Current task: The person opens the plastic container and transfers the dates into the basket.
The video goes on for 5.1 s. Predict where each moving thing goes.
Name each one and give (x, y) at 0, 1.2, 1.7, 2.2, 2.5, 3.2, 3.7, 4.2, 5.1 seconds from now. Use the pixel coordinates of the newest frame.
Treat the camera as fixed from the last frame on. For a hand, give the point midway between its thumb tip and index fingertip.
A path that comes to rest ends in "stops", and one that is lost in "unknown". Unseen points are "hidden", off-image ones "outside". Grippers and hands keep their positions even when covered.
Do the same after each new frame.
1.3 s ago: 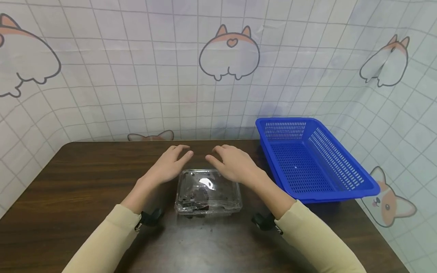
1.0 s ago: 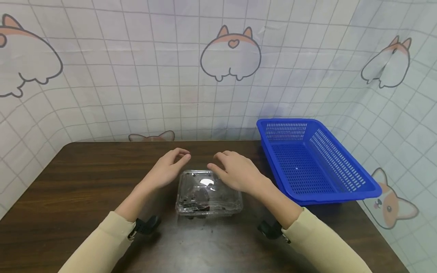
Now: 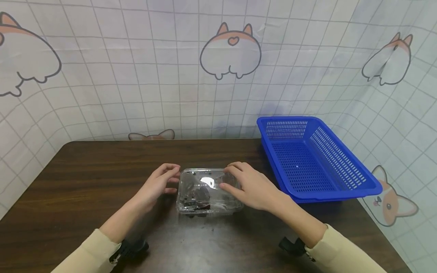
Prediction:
left hand: (180, 167) (183, 176) (184, 175) (185, 175) (185, 175) (183, 177) (182, 176) stops
right hand: (221, 177) (221, 193) (219, 191) (223, 191) (222, 189) (222, 188) (219, 189) (225, 183) (229, 168)

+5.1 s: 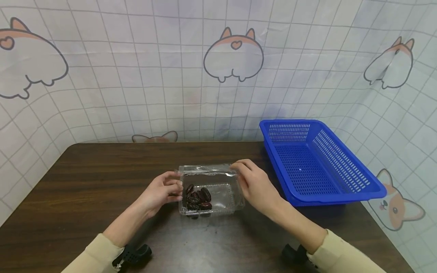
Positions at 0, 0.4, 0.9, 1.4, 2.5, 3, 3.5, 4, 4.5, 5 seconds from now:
right hand: (232, 170) (235, 167) (235, 159) (234, 148) (231, 146) (230, 150) (230, 154) (231, 156) (224, 158) (209, 178)

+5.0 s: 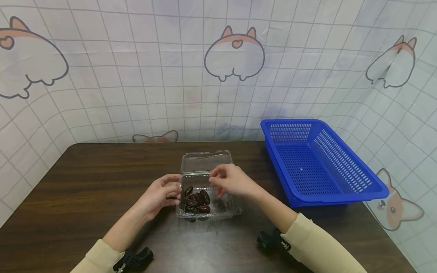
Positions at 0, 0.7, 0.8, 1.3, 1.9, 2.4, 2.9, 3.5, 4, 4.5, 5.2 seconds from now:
dark red date: (205, 196) (205, 196) (205, 196) (203, 196) (204, 191) (206, 181) (218, 173) (247, 164) (275, 157) (287, 154) (295, 164)
right hand: (209, 178) (204, 190) (204, 191) (204, 193) (205, 188) (206, 179) (217, 170) (245, 162) (270, 155) (284, 152) (286, 151)

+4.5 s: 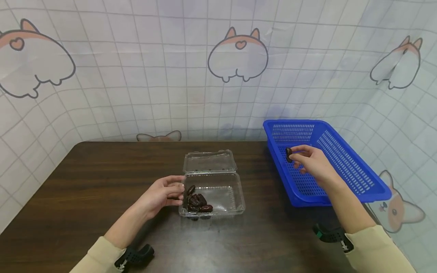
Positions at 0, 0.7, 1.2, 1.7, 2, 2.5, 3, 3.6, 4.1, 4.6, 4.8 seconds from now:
dark red date: (289, 155) (297, 165) stops
right hand: (286, 152) (288, 151) (272, 149) (246, 159) (233, 165) (215, 178) (207, 184) (203, 192) (203, 196) stops

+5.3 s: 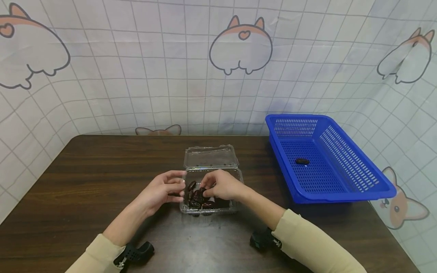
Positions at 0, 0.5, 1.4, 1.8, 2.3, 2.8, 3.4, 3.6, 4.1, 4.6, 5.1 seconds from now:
dark red date: (202, 192) (204, 183) (222, 172) (238, 164) (259, 153) (276, 149) (290, 150) (293, 152) (297, 156) (310, 190) (310, 190)
right hand: (202, 189) (203, 181) (221, 169) (236, 160) (257, 152) (273, 148) (287, 147) (289, 148) (291, 153) (290, 152) (271, 150)

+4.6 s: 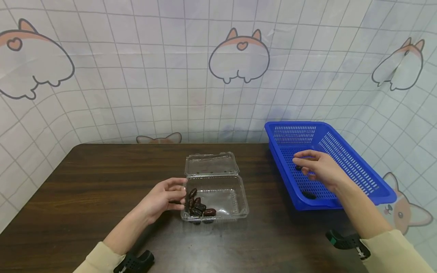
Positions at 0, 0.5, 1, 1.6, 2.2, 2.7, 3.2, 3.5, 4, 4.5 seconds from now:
right hand: (290, 158) (271, 155) (251, 161) (232, 176) (216, 189) (211, 196) (210, 200) (210, 203) (211, 208) (211, 210)

